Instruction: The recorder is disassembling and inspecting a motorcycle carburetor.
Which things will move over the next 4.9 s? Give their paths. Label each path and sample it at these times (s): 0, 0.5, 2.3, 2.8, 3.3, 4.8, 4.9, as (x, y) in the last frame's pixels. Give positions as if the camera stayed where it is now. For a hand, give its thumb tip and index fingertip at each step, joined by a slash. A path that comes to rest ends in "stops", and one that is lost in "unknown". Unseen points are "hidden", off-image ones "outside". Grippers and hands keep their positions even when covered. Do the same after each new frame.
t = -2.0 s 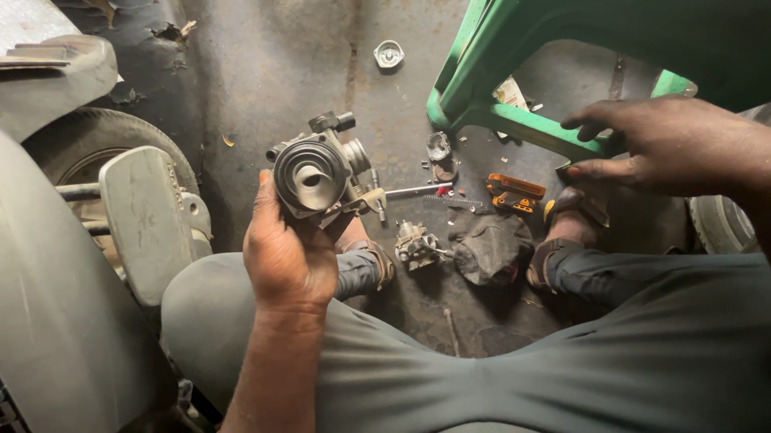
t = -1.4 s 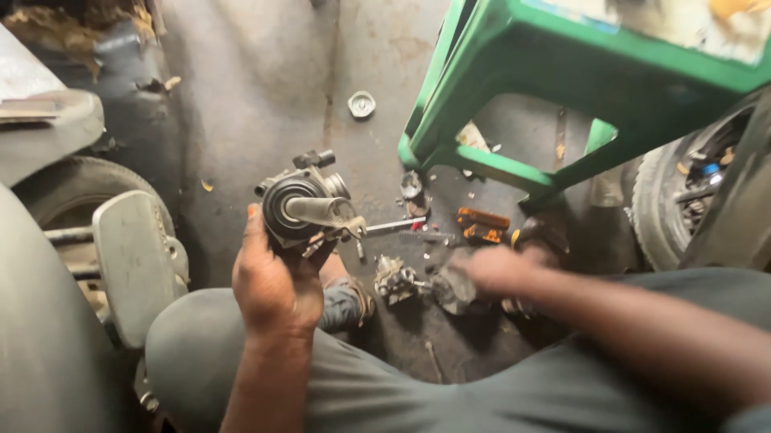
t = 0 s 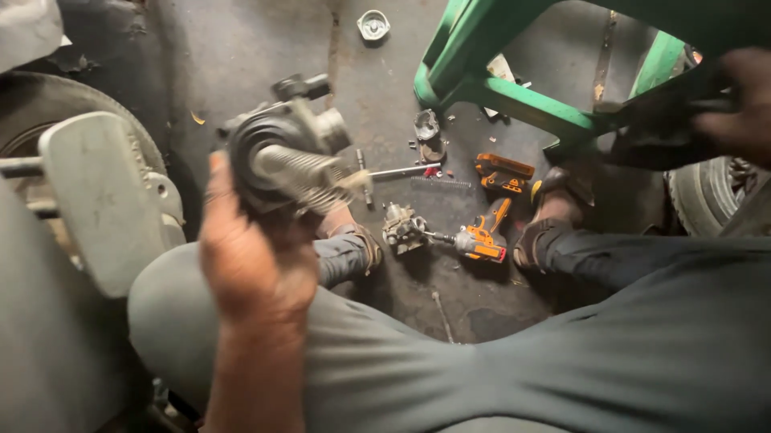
metal carburetor with diaphragm and spring: (284, 154) (271, 150) hidden hidden hidden (433, 153) (434, 151)
dark grey rag: (663, 123) (605, 183) hidden hidden hidden (491, 225) (491, 225)
round metal carburetor cap: (373, 25) (373, 25) (373, 25) (365, 88) (395, 81) hidden hidden
right hand: (694, 126)/(697, 105) (660, 170)/(638, 154) (380, 115)/(376, 104) (381, 144)/(379, 143) (415, 114)/(400, 116) (503, 297)/(483, 323) (521, 297)/(484, 303)

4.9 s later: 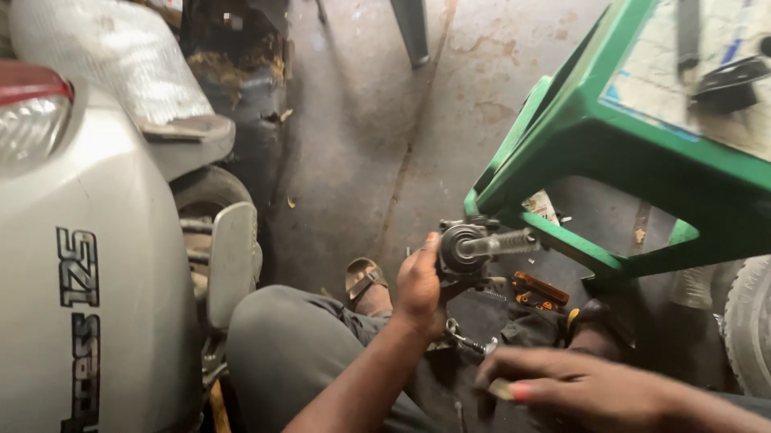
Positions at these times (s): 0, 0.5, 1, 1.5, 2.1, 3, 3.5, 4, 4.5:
metal carburetor with diaphragm and spring: (466, 250) (456, 254) (457, 253) (457, 255) (458, 254) (459, 254) (460, 252) (446, 251) (447, 251)
round metal carburetor cap: (499, 390) (621, 292) (593, 251) (575, 254) (555, 260) (543, 265) (555, 253) (565, 245) (548, 249)
left hand: (431, 236)/(455, 238) (421, 242)/(446, 246) (421, 242)/(447, 244) (425, 242)/(448, 246) (428, 241)/(450, 249) (429, 241)/(449, 255) (431, 240)/(444, 260) (419, 237)/(435, 250) (422, 238)/(436, 247)
right hand: (512, 393)/(484, 394) (650, 285)/(580, 256) (643, 253)/(582, 216) (614, 257)/(569, 221) (585, 269)/(552, 225) (560, 295)/(545, 227) (573, 277)/(560, 215) (575, 272)/(567, 209) (557, 281)/(551, 214)

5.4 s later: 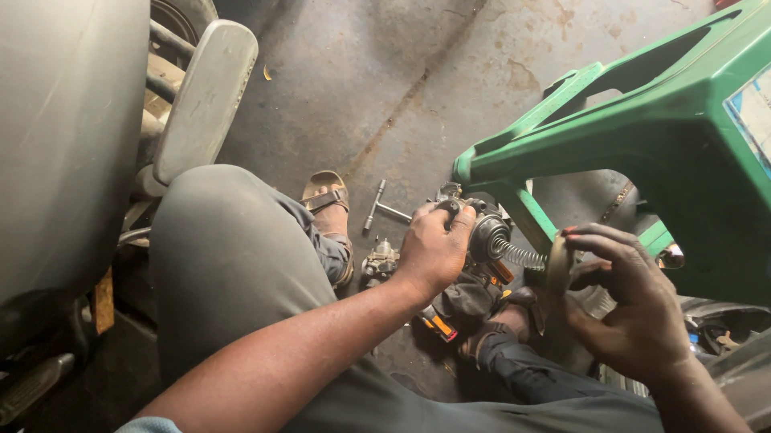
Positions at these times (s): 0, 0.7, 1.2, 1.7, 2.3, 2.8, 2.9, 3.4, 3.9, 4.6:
metal carburetor with diaphragm and spring: (482, 232) (483, 233) (484, 234) (484, 237) (482, 243) (481, 246) (480, 246) (479, 250) (480, 255) (477, 262)
round metal carburetor cap: (559, 265) (536, 261) (527, 261) (521, 262) (511, 261) (505, 260) (503, 260) (503, 262) stops
left hand: (469, 211)/(465, 218) (471, 213)/(466, 223) (471, 213)/(464, 226) (474, 215)/(468, 226) (480, 219)/(471, 239) (483, 223)/(473, 241) (483, 223)/(472, 244) (487, 225)/(473, 249) (488, 226)/(473, 258) (485, 228)/(474, 262)
right hand: (560, 297)/(574, 233) (542, 294)/(544, 238) (537, 292)/(535, 240) (532, 293)/(528, 240) (524, 290)/(516, 244) (525, 292)/(509, 248) (524, 294)/(505, 251) (524, 292)/(497, 257) (526, 296)/(490, 266) (516, 297)/(485, 269)

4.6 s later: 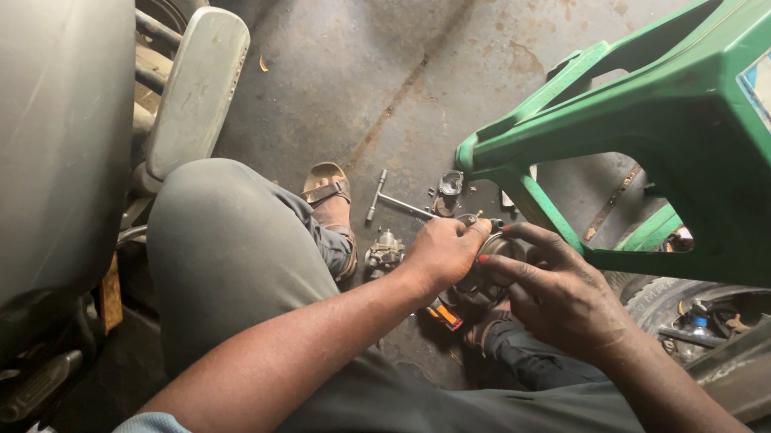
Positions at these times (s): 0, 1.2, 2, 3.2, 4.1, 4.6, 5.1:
metal carburetor with diaphragm and spring: (479, 256) (480, 257) (478, 251) (477, 272) (486, 268) (497, 263) (529, 260)
round metal carburetor cap: (501, 260) (496, 257) (493, 257) (498, 267) (502, 266) (509, 266) (535, 295)
left hand: (487, 222)/(476, 256) (486, 221)/(473, 252) (485, 224)/(476, 236) (492, 237)/(494, 259) (490, 226)/(489, 256) (519, 276)/(499, 259) (531, 325)/(535, 250)
right hand: (520, 292)/(487, 264) (507, 291)/(506, 244) (504, 290)/(504, 248) (505, 293)/(511, 244) (507, 294)/(509, 249) (513, 291)/(524, 245) (542, 309)/(582, 244)

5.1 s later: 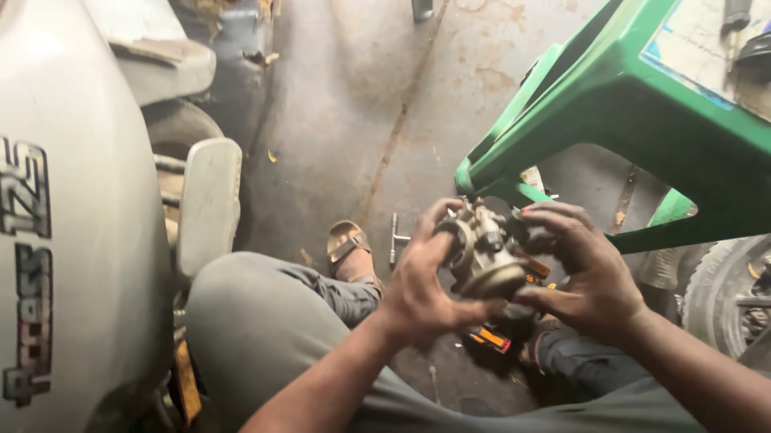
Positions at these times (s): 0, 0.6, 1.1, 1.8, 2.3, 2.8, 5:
metal carburetor with diaphragm and spring: (484, 250) (490, 280) (481, 258) (453, 234) (399, 219) (340, 184) hidden
round metal carburetor cap: (494, 280) (498, 322) (482, 276) (449, 238) (392, 226) (332, 199) hidden
left hand: (496, 308)/(484, 240) (492, 347)/(498, 262) (488, 296)/(475, 233) (446, 237)/(451, 230) (380, 234)/(393, 208) (316, 206)/(332, 178) unknown
right hand: (515, 290)/(527, 222) (524, 341)/(531, 223) (499, 294)/(503, 212) outside (749, 159)/(746, 162) (518, 301)/(513, 290) (456, 237)/(463, 234)

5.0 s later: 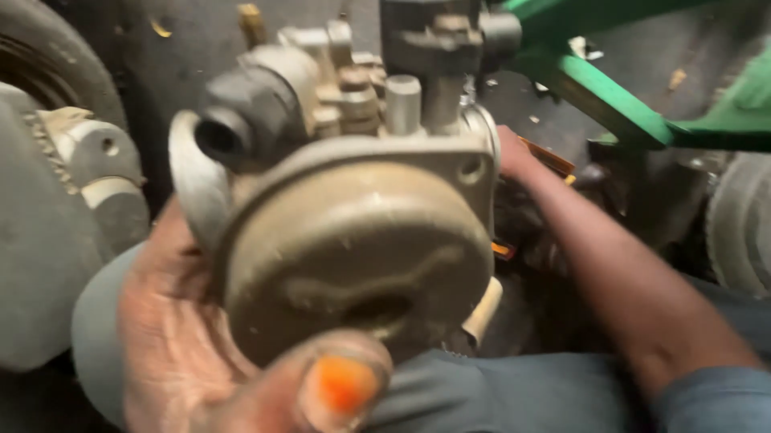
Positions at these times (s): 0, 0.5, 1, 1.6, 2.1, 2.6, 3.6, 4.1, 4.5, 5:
metal carburetor with diaphragm and spring: hidden (534, 376) (544, 336) (376, 218) (435, 224) (565, 339) (631, 330) (679, 336) (666, 328) (640, 303)
round metal carburetor cap: hidden (566, 383) (574, 350) (375, 264) (438, 249) (580, 348) (630, 332) (683, 348) (673, 339) (643, 317)
right hand: (465, 153)/(472, 146) (595, 280)/(593, 244) (535, 277)/(524, 273) (501, 271)/(518, 270) (463, 221)/(476, 217) (462, 229)/(472, 213) (720, 259)/(670, 265) (735, 305)/(687, 277) (675, 283)/(660, 267) (667, 267)/(644, 255)

